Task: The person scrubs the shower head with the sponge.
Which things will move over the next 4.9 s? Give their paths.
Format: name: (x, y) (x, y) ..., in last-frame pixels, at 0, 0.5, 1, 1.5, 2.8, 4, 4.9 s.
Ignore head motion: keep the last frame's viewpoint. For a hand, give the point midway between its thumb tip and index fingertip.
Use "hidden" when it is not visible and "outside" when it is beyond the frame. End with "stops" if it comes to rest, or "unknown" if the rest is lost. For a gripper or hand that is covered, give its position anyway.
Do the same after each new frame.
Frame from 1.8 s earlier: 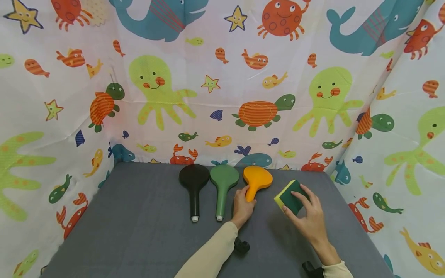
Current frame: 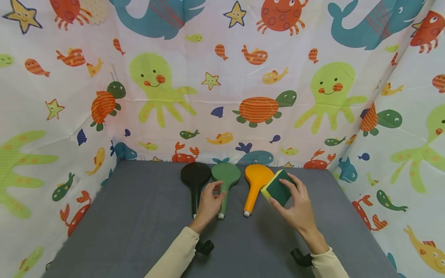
green shower head: (225, 179) (225, 179) (225, 180) (226, 180) (225, 180) (232, 170) (233, 168)
green and yellow sponge: (278, 188) (265, 192) (260, 196) (261, 197) (261, 194) (246, 185) (241, 184)
left hand: (226, 185) (221, 189) (225, 195) (226, 199) (224, 196) stops
right hand: (277, 189) (264, 193) (258, 198) (259, 199) (259, 196) (245, 189) (239, 187)

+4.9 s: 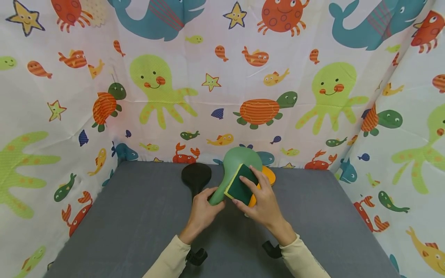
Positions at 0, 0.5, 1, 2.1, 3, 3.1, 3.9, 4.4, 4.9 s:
green and yellow sponge: (241, 185) (248, 182) (247, 184) (255, 181) (259, 183) stops
left hand: (225, 194) (225, 196) (226, 196) (224, 197) (222, 197) (221, 197) (218, 198) stops
right hand: (239, 188) (246, 185) (244, 187) (252, 184) (259, 186) stops

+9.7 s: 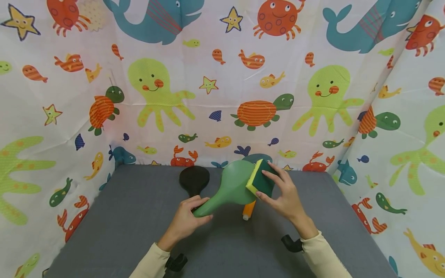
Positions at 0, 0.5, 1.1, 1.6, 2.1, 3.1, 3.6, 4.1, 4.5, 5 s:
green shower head: (232, 186) (231, 185) (233, 187) (232, 187) (230, 188) (229, 192) (235, 191) (231, 196) (228, 198) (233, 194)
green and yellow sponge: (261, 180) (255, 184) (257, 179) (255, 176) (251, 181) (248, 181) (255, 173) (248, 176) (243, 179) (244, 173)
right hand: (261, 182) (255, 188) (255, 183) (254, 181) (249, 184) (246, 185) (253, 176) (245, 180) (241, 183) (242, 176)

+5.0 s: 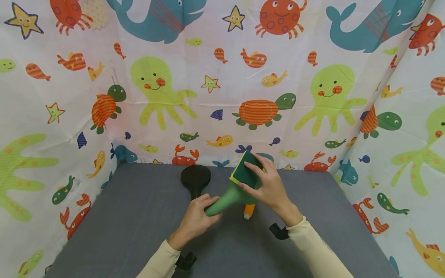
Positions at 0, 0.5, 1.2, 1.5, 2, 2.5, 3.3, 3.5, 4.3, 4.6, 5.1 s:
green shower head: (234, 192) (224, 198) (229, 169) stops
green and yellow sponge: (245, 171) (239, 178) (242, 179) (247, 177) (257, 173) (257, 172) (250, 174) (251, 173) (243, 181) stops
left hand: (223, 207) (223, 203) (223, 197) (220, 195) (220, 195) (222, 192) stops
right hand: (244, 174) (236, 182) (240, 183) (245, 182) (257, 175) (256, 175) (248, 178) (249, 178) (242, 185) stops

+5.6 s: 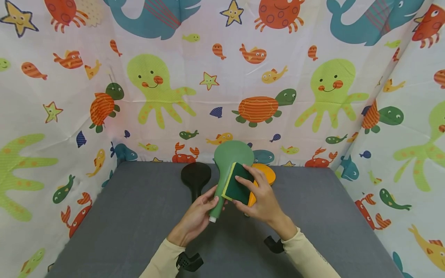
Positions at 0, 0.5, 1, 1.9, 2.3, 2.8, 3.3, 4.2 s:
green and yellow sponge: (238, 184) (241, 181) (236, 189) (234, 192) (231, 198) (235, 191) (234, 195) (237, 192)
right hand: (236, 188) (239, 186) (234, 195) (232, 198) (230, 205) (233, 198) (232, 202) (235, 198)

